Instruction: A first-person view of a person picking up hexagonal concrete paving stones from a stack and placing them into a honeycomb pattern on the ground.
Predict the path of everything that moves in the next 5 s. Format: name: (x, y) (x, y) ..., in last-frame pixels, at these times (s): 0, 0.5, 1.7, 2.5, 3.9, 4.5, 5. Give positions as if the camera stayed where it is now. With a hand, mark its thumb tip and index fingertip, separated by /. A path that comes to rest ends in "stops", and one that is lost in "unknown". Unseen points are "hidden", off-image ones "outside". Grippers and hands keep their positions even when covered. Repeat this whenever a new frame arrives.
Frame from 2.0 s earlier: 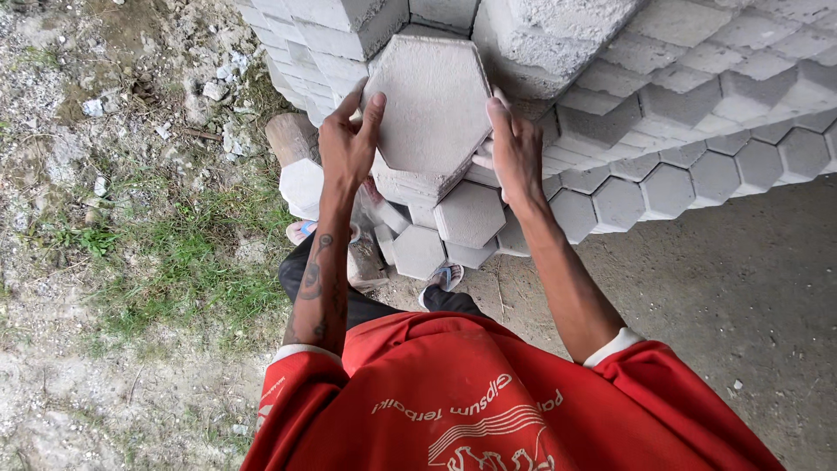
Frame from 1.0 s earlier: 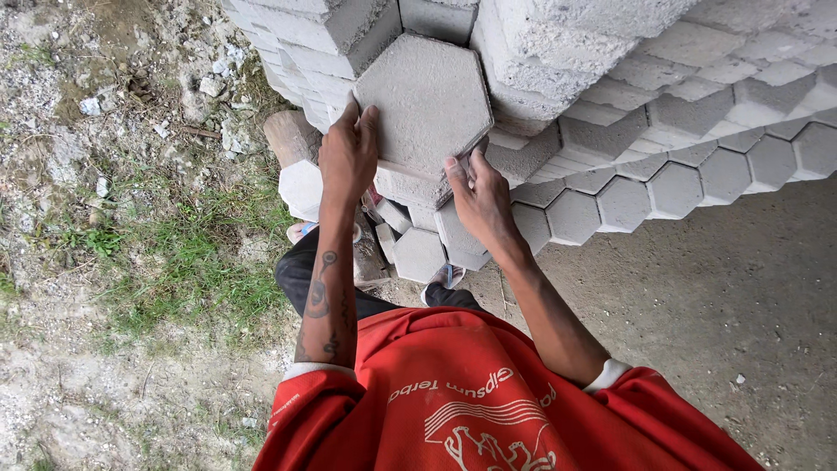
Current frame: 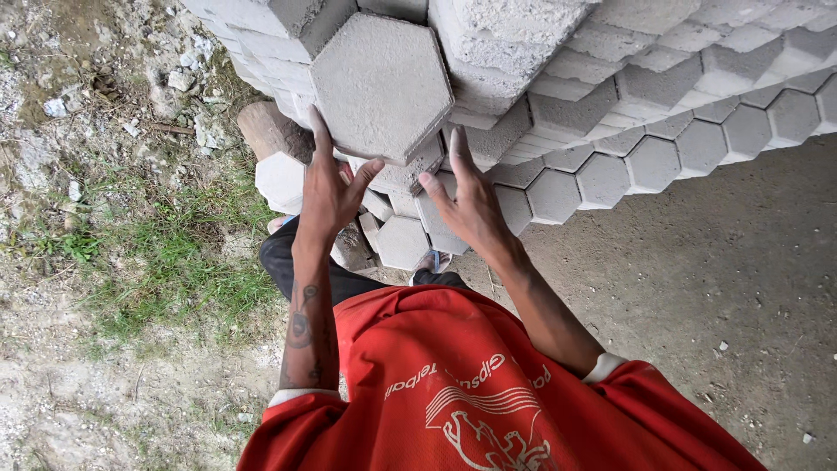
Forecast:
left hand: (384, 163)/(312, 108) (374, 147)/(316, 102) (374, 137)/(319, 112) (365, 128)/(337, 87) (363, 138)/(335, 103) (379, 230)/(356, 205) (411, 294)/(408, 277)
right hand: (422, 170)/(455, 127) (400, 150)/(439, 112) (454, 196)/(457, 174) (409, 133)/(431, 84) (442, 205)/(446, 180) (439, 259)/(443, 238) (455, 275)/(461, 262)

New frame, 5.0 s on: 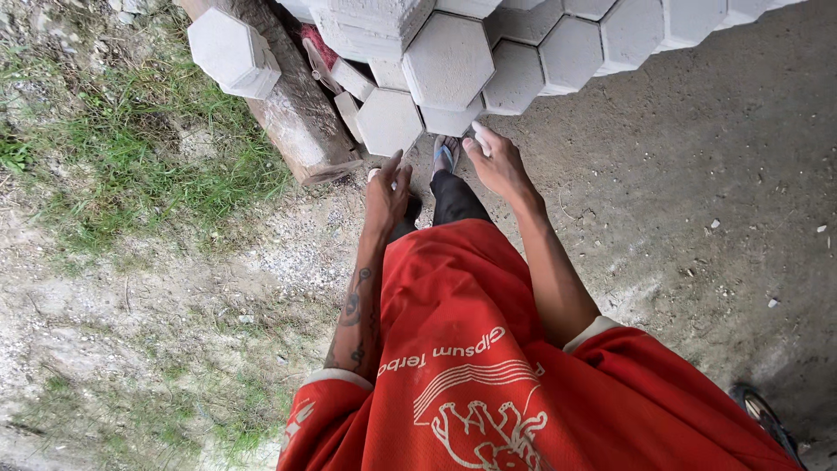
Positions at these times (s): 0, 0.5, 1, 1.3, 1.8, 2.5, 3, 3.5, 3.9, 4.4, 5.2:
grey hexagonal concrete paver: (447, 60) (447, 60) (446, 60) (443, 73) (440, 75) (445, 86) (445, 90) (446, 82) (439, 104) (390, 24) outside
left hand: (412, 169)/(405, 149) (425, 134)/(415, 124) (442, 108)/(417, 92) (422, 96)/(394, 78) (426, 90)/(424, 112) (426, 95)/(406, 79) (428, 89)/(408, 78) (424, 88)/(404, 78) (415, 103)/(394, 97) (336, 43)/(290, 13) outside
right hand: (468, 140)/(474, 124) (487, 56)/(504, 47) (477, 58)/(492, 59) (461, 111)/(463, 116) (472, 78)/(485, 66) (480, 85)/(491, 79) (480, 88)/(488, 84) (478, 78)/(490, 74) (468, 92)/(485, 103) (469, 25)/(495, 2) outside

